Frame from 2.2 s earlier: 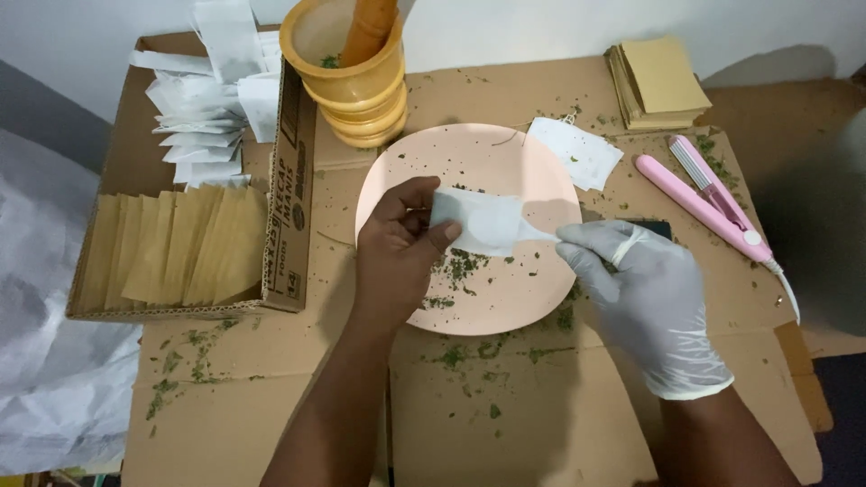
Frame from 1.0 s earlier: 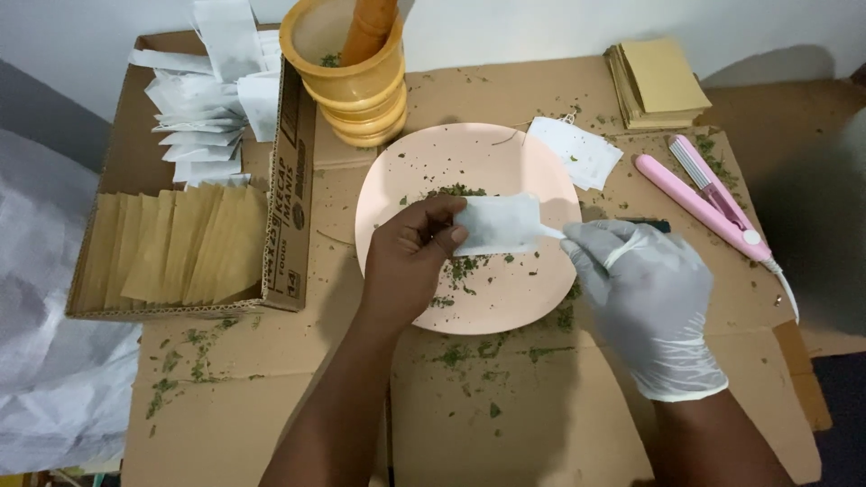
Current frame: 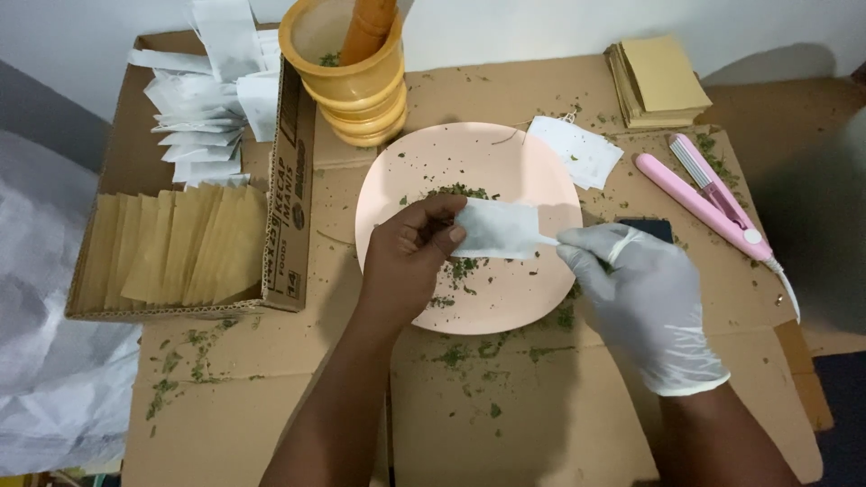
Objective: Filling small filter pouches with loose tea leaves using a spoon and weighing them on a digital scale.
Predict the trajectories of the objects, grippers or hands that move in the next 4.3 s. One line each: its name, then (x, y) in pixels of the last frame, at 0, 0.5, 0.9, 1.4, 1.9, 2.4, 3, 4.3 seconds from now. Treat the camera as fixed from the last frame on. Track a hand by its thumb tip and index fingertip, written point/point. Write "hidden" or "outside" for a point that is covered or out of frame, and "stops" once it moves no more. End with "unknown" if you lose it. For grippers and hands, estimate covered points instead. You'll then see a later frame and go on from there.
white filter tea pouch: (494, 229) (494, 229) (489, 228) (481, 225) (461, 209) (436, 170) (498, 202) (522, 246)
white plastic spoon: (536, 238) (536, 240) (539, 240) (548, 239) (570, 234) (508, 271) (518, 272) (518, 272)
left hand: (459, 230)/(463, 203) (455, 228)/(459, 200) (449, 225)/(457, 202) (439, 222)/(446, 200) (420, 212)/(420, 190) (404, 203)/(388, 161) (479, 236)/(471, 200) (520, 260)/(521, 253)
right hand: (567, 247)/(561, 237) (569, 252)/(563, 245) (566, 251)/(561, 245) (568, 248)/(561, 238) (584, 237)/(579, 226) (531, 282)/(524, 262) (531, 253)/(533, 224) (554, 242)/(561, 223)

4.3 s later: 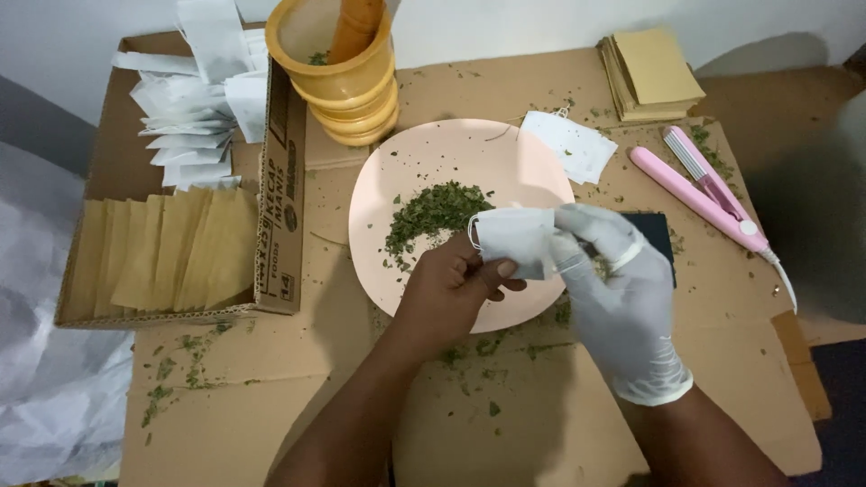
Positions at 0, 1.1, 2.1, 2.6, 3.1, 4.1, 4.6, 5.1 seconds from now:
white filter tea pouch: (517, 242) (530, 244) (488, 249) (474, 241) stops
left hand: (516, 257)/(517, 249) (470, 236)/(487, 223) (479, 243)/(448, 205) (475, 238)/(449, 203) (465, 238)/(443, 199) (469, 240)/(443, 202) stops
right hand: (549, 238)/(556, 219) (555, 239)/(558, 232) (515, 266)/(513, 241) (691, 239)/(678, 197) (670, 252)/(655, 216) (670, 252)/(650, 219) (709, 263)/(688, 231) (690, 274)/(674, 240)

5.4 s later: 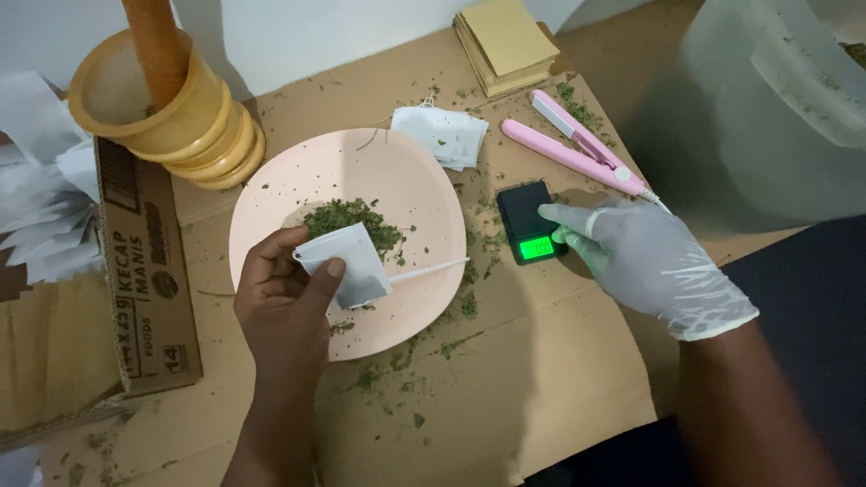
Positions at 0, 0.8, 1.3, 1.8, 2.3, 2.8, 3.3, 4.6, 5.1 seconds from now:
white filter tea pouch: (346, 265) (382, 285) (436, 244) (556, 183) (541, 193) (531, 203) stops
left hand: (338, 262)/(304, 234) (371, 278)/(347, 245) (370, 291)/(348, 232) (332, 261)/(300, 227) (330, 263)/(298, 227) (333, 261)/(303, 226) (334, 263)/(303, 228) (336, 261)/(308, 228) (336, 263)/(310, 228)
right hand: (574, 239)/(547, 208) (418, 308)/(405, 274) (463, 263)/(457, 242) (570, 203)/(538, 184) (557, 210)/(556, 180) (557, 215)/(558, 180) (574, 196)/(571, 180) stops

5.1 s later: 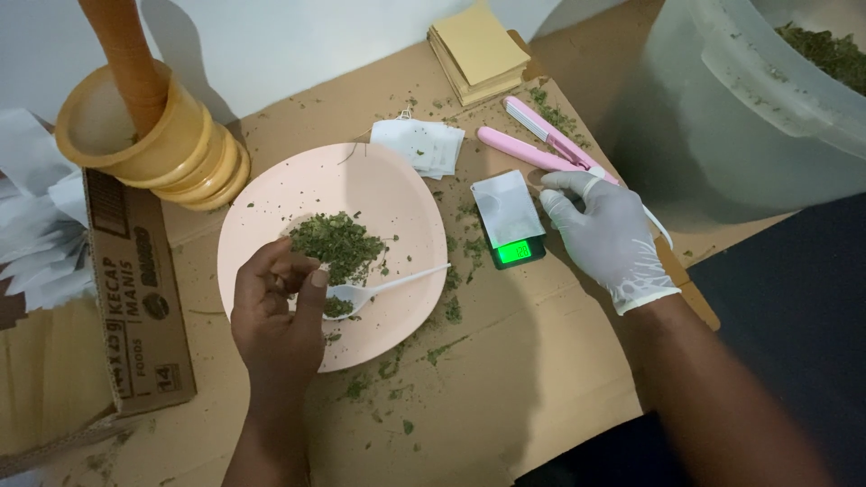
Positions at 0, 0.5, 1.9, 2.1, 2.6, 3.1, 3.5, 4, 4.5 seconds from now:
white filter tea pouch: (507, 208) (507, 208) (509, 207) (509, 206) (451, 208) (333, 266) (270, 255) (264, 254) (259, 258)
left hand: (314, 276)/(287, 243) (314, 275)/(287, 243) (313, 274)/(286, 243) (313, 276)/(287, 244) (342, 279)/(326, 250) (334, 279)/(323, 247) (257, 264)/(255, 269) (244, 262)/(246, 278) (234, 263)/(243, 280)
right hand: (549, 193)/(547, 178) (545, 197)/(542, 181) (536, 216)/(533, 187) (540, 210)/(536, 181) (478, 219)/(476, 204) (350, 277)/(348, 260) (381, 294)/(376, 276) (391, 281)/(384, 272) (392, 281)/(385, 272)

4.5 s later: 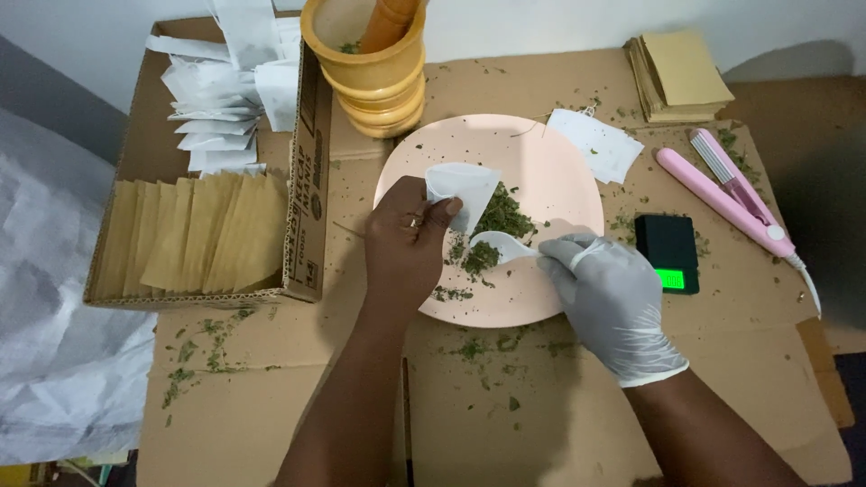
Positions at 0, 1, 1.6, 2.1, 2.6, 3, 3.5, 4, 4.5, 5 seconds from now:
white filter tea pouch: (461, 196) (474, 203) (505, 232) (514, 237) (516, 237) (514, 234) (455, 181) (516, 222) (531, 233) (543, 233)
white plastic spoon: (532, 253) (554, 245) (598, 214) (596, 215) (590, 216) (592, 213) (553, 241) (536, 270) stops
left hand: (449, 193)/(441, 212) (464, 202)/(441, 231) (487, 234)/(468, 248) (497, 236)/(477, 254) (497, 239)/(481, 251) (499, 237)/(479, 253) (439, 202)/(450, 190) (498, 228)/(499, 212) (535, 250)/(536, 226) (546, 252)/(545, 233)
right hand: (545, 263)/(541, 252) (567, 258)/(566, 245) (616, 222)/(618, 206) (610, 219)/(617, 208) (609, 222)/(614, 210) (609, 221)/(614, 207) (570, 242)/(571, 230) (542, 247)/(556, 209) (563, 243)/(569, 223) (574, 237)/(569, 221)

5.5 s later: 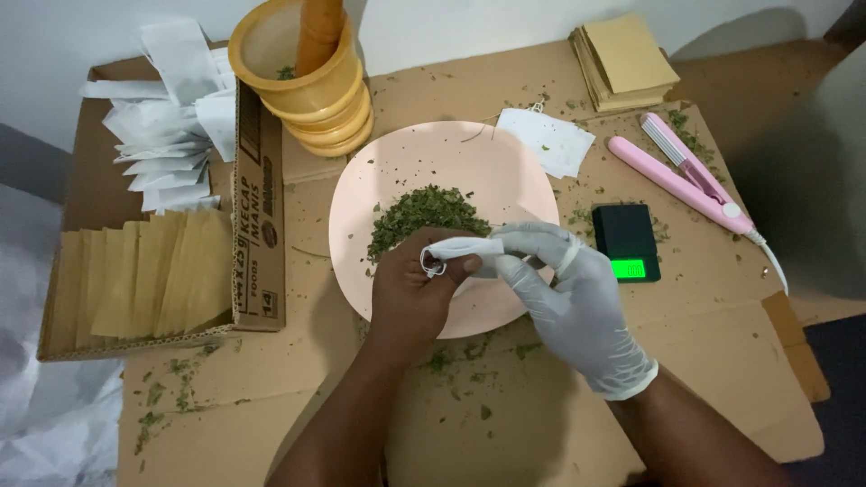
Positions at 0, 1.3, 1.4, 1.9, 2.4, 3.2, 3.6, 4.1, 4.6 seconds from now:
white filter tea pouch: (464, 253) (484, 252) (490, 250) (495, 250) (488, 251) (477, 248) (468, 242) stops
left hand: (475, 245)/(471, 238) (495, 263)/(483, 235) (497, 262)/(481, 232) (456, 251)/(471, 243) (470, 259)/(484, 256) (461, 249)/(459, 244) (457, 247)/(453, 243) (451, 241)/(449, 238) (456, 240)/(452, 239)
right hand: (490, 256)/(489, 238) (508, 256)/(504, 236) (515, 255)/(511, 237) (516, 252)/(513, 231) (508, 252)/(506, 245) (559, 233)/(543, 216) (653, 232)/(629, 198) (653, 243)/(629, 214) (646, 243)/(626, 211)

